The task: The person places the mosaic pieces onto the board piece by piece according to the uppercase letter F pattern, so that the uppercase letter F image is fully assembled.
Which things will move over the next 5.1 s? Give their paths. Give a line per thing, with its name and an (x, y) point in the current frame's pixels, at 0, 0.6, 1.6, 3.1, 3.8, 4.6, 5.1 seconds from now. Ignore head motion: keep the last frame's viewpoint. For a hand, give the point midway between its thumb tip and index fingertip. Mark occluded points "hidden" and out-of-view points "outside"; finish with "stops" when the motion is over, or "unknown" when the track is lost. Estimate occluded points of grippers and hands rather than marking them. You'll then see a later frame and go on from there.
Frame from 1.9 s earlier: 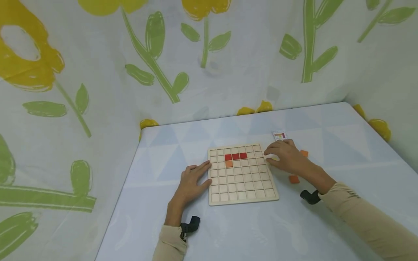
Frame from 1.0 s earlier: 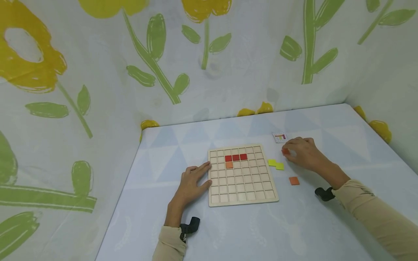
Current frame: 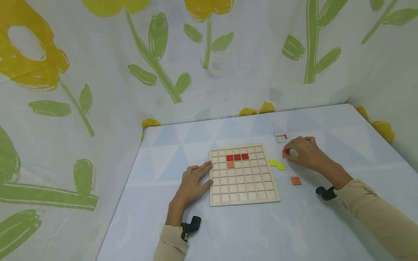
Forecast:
orange square tile: (285, 153) (274, 154) (258, 159) (237, 166) (233, 170) stops
right hand: (286, 155) (274, 157) (257, 162) (235, 170) (230, 174) (230, 174) (247, 169)

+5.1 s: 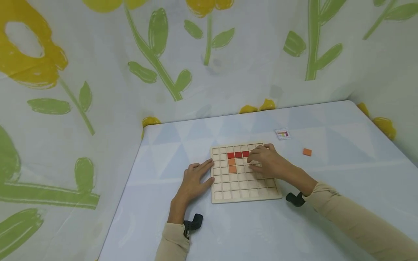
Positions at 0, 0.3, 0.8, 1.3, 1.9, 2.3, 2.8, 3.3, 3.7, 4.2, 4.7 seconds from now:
orange square tile: (307, 152) (307, 152) (307, 152) (307, 152) (307, 152) (308, 152) (307, 153) (304, 153) (297, 154) (288, 158) (281, 161)
right hand: (248, 167) (259, 166) (274, 162) (288, 158) (298, 156) (304, 155) (307, 154) (304, 155) (298, 157) (289, 161) (282, 165)

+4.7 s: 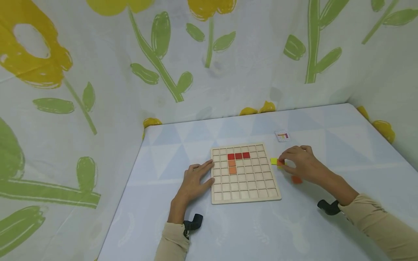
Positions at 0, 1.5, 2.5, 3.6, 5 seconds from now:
orange square tile: (281, 162) (257, 169) (245, 173) (234, 177) (234, 177)
right hand: (281, 166) (256, 172) (243, 177) (232, 181) (260, 175)

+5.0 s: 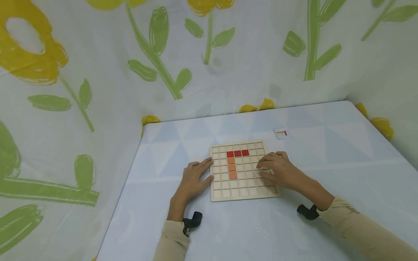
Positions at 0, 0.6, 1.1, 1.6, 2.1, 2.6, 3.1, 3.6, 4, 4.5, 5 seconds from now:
orange square tile: (295, 176) (295, 176) (295, 176) (296, 176) (292, 176) (283, 176) (273, 176) (265, 177) (257, 177) (248, 180) (239, 182)
right hand: (259, 173) (279, 175) (291, 176) (295, 179) (291, 178) (283, 178) (271, 179) (263, 181) (256, 182) (245, 183) (237, 185)

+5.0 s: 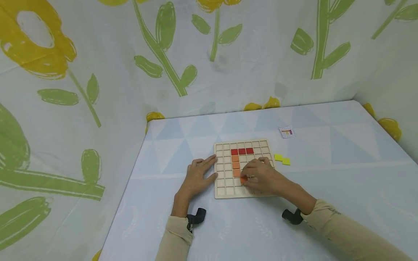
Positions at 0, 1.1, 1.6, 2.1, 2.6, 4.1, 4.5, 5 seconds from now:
yellow square tile: (286, 161) (286, 161) (286, 161) (286, 161) (286, 161) (285, 161) (280, 162) (275, 162)
right hand: (241, 183) (236, 184) (243, 179) (265, 168) (278, 162) (287, 164) (283, 165) (276, 165)

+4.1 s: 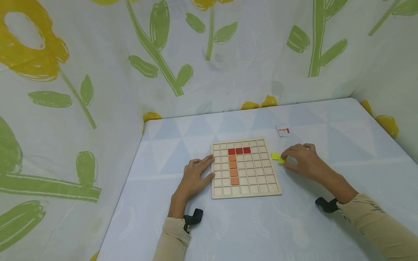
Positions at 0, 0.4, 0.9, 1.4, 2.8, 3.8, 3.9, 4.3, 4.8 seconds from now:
yellow square tile: (282, 160) (277, 162) (271, 161) (266, 162) (251, 163) (241, 165) stops
right hand: (284, 163) (279, 164) (273, 164) (268, 164) (251, 165) (241, 167) (241, 166) (241, 165) (246, 164)

